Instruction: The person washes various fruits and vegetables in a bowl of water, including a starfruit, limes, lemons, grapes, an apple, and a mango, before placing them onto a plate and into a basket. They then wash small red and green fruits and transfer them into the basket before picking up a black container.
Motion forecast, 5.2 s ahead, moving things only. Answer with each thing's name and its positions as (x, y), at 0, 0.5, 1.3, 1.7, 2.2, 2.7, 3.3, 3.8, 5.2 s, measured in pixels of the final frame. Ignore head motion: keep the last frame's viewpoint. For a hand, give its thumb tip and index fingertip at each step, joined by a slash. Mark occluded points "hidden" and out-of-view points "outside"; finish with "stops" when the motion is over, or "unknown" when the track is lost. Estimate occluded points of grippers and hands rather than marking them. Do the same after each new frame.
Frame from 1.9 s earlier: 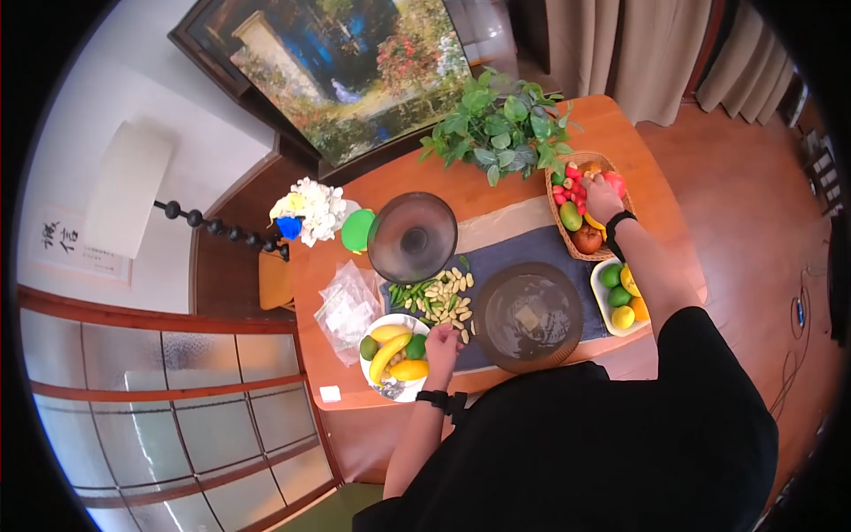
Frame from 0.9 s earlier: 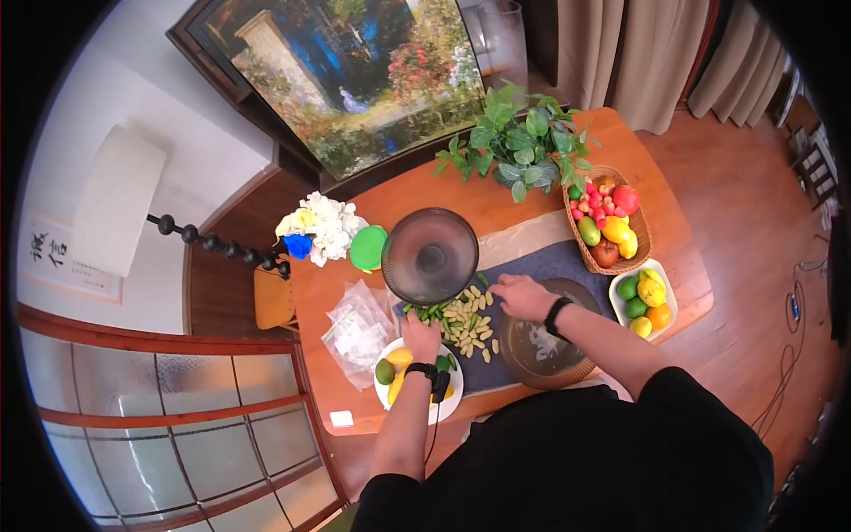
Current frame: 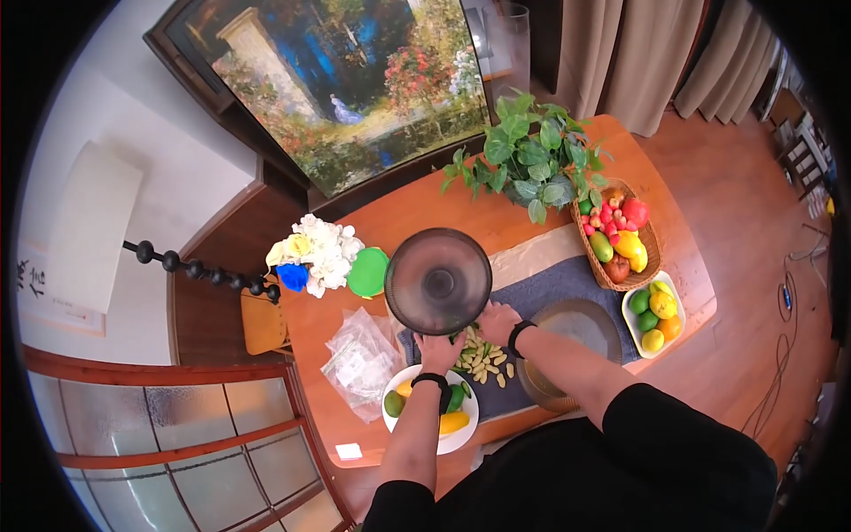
bunch of small green chili peppers: (460, 335) (466, 347) (478, 350) (473, 349) (480, 356) (474, 353) (484, 352) (562, 355) (569, 341)
left hand: (466, 335)/(446, 314) (489, 354)/(486, 331) (459, 350)/(450, 335) (458, 353)/(449, 341) (479, 348)/(474, 330) (463, 345)/(462, 330) (467, 350)/(464, 335) (543, 361)/(549, 351) (464, 350)/(464, 342)
right hand: (480, 331)/(484, 318) (499, 325)/(489, 320) (509, 315)/(503, 308) (498, 328)/(497, 325) (485, 333)/(483, 327) (480, 342)/(474, 335) (499, 331)/(498, 326) (580, 352)/(574, 335) (489, 340)/(479, 331)

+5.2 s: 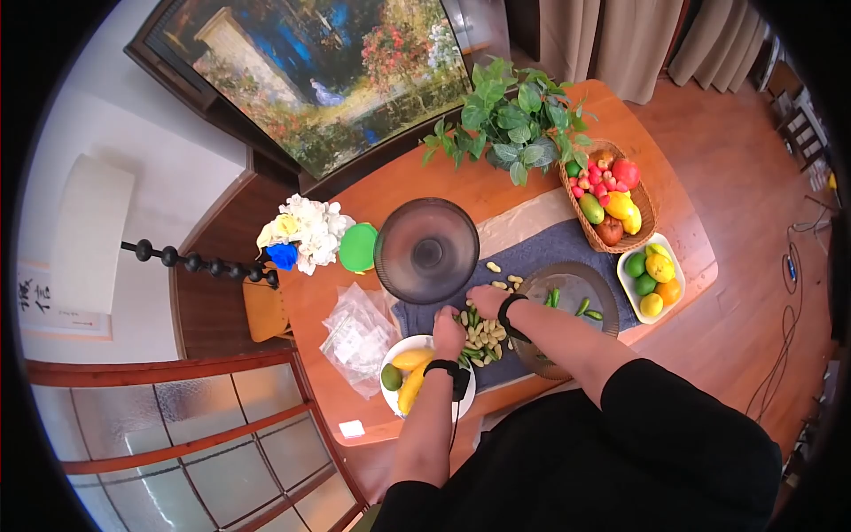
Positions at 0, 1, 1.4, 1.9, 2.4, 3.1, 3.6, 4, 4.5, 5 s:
left hand: (456, 319)/(456, 311) (461, 318)/(453, 309) (456, 322)/(446, 319) (470, 324)/(465, 318) (473, 323)/(467, 321) (443, 328)/(438, 319) (443, 328)/(439, 318) (449, 333)/(448, 327) (477, 328)/(469, 317) (526, 323)/(520, 299)
right hand: (481, 308)/(471, 299) (474, 307)/(472, 305) (473, 315)/(470, 312) (474, 310)/(474, 308) (470, 307)/(469, 303) (556, 318)/(556, 302) (470, 324)/(467, 321) (471, 319)/(468, 313) (557, 286)/(561, 276) (569, 325)/(565, 317)

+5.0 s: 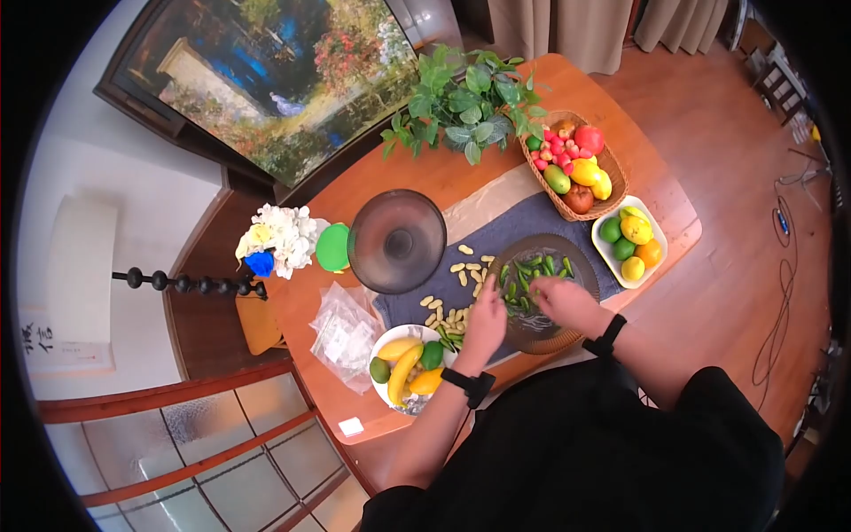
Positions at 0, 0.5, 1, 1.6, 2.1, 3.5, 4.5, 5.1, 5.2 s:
bunch of small green chili peppers: (528, 277) (528, 277) (528, 277) (528, 277) (528, 277) (528, 277) (528, 277) (542, 301) (542, 302)
left hand: (498, 299)/(489, 276) (450, 330)/(445, 323) (448, 334)/(446, 328) (454, 339)/(452, 330) (447, 336)/(449, 332) (430, 320)/(426, 311) (444, 330)/(443, 330) (537, 294)/(527, 267) (538, 301)/(526, 271)
right hand: (540, 296)/(536, 289) (490, 363)/(485, 355) (480, 341)/(479, 339) (506, 347)/(488, 331) (499, 341)/(488, 321) (446, 337)/(443, 330) (475, 328)/(471, 317) (550, 292)/(539, 262) (548, 299)/(537, 270)

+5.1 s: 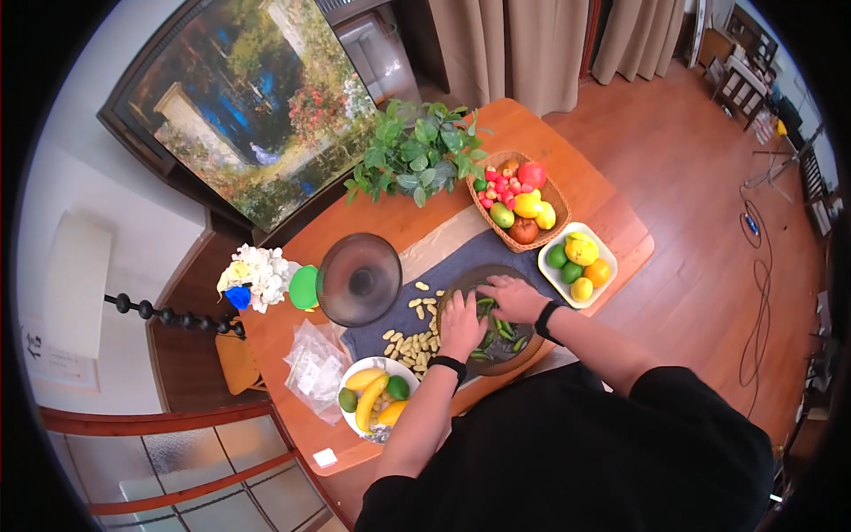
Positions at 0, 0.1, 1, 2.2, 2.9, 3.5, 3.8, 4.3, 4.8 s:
left hand: (484, 318)/(472, 294) (487, 325)/(473, 298) (487, 319)/(486, 299) (476, 315)/(471, 299) (491, 326)/(483, 304) (473, 325)/(471, 303) (485, 338)/(479, 319) (474, 309)/(478, 312) (464, 303)/(478, 307)
right hand: (495, 315)/(483, 289) (496, 323)/(484, 298) (510, 319)/(494, 296) (510, 303)/(503, 295) (487, 322)/(488, 321) (496, 317)/(485, 303) (498, 325)/(503, 313) (481, 319)/(481, 317) (485, 321)/(476, 316)

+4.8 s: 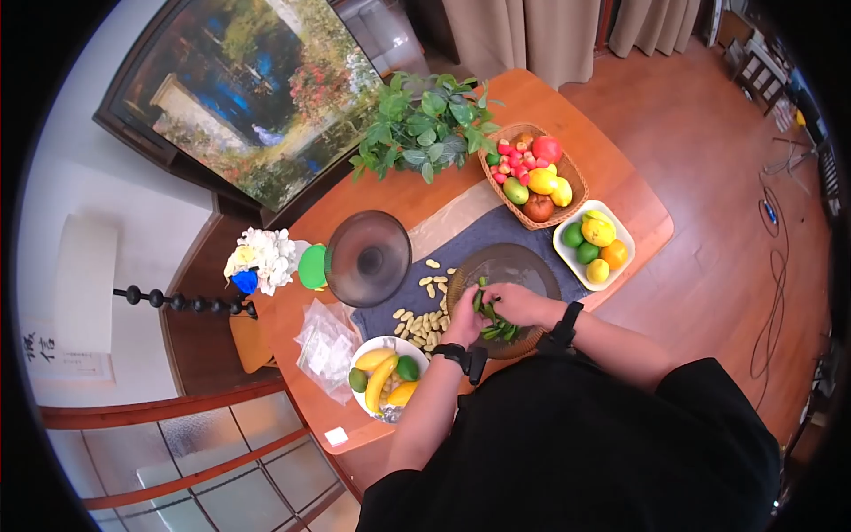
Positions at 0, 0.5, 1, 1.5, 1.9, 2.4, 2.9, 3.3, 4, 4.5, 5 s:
bunch of small green chili peppers: (492, 317) (499, 311) (499, 311) (499, 311) (499, 311) (510, 315) (501, 318) (502, 316) (497, 326) (492, 311) (493, 295)
left hand: (475, 284)/(489, 288) (425, 289)/(434, 291) (433, 282)/(471, 294) (433, 289)/(442, 293) (463, 299)/(464, 294) (502, 315)/(493, 288) (486, 282)/(489, 288) (484, 282)/(489, 285) (484, 310)/(479, 300) (484, 298)/(478, 286) (486, 280)/(481, 276)
right hand: (496, 305)/(487, 299) (526, 296)/(520, 293) (536, 305)/(532, 300) (535, 305)/(532, 301) (528, 299)/(523, 287) (512, 298)/(508, 282) (502, 298)/(494, 292) (508, 304)/(502, 298) (494, 306)/(496, 308) (494, 292)/(491, 295) (490, 283)/(482, 280)

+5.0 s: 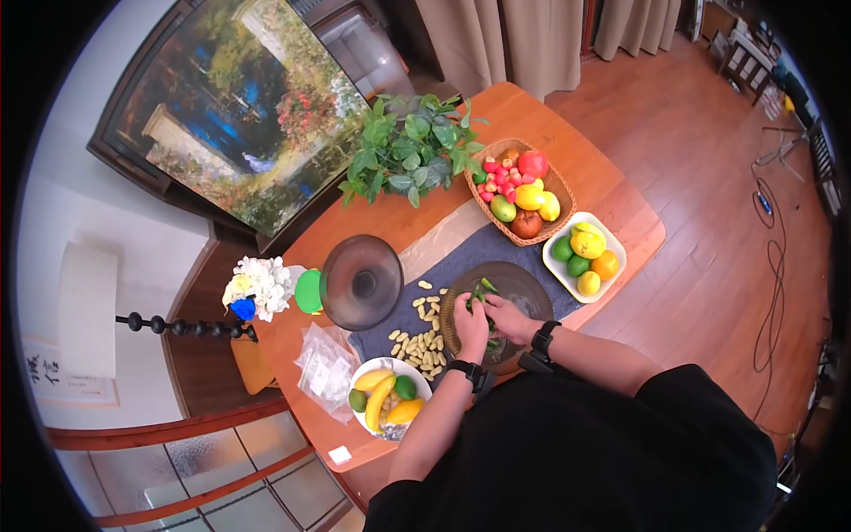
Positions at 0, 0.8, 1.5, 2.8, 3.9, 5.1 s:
bunch of small green chili peppers: (484, 314) (498, 191) (507, 175) stops
left hand: (476, 300)/(472, 296) (488, 194)/(492, 190) (492, 164)/(495, 157) (487, 324)/(485, 314) (431, 351)/(437, 343) (437, 366)/(441, 358)
right hand: (480, 303)/(472, 301) (498, 196)/(493, 188) (516, 166)/(511, 158) (489, 332)/(487, 322) (524, 161)/(527, 168) (523, 163)/(513, 153)

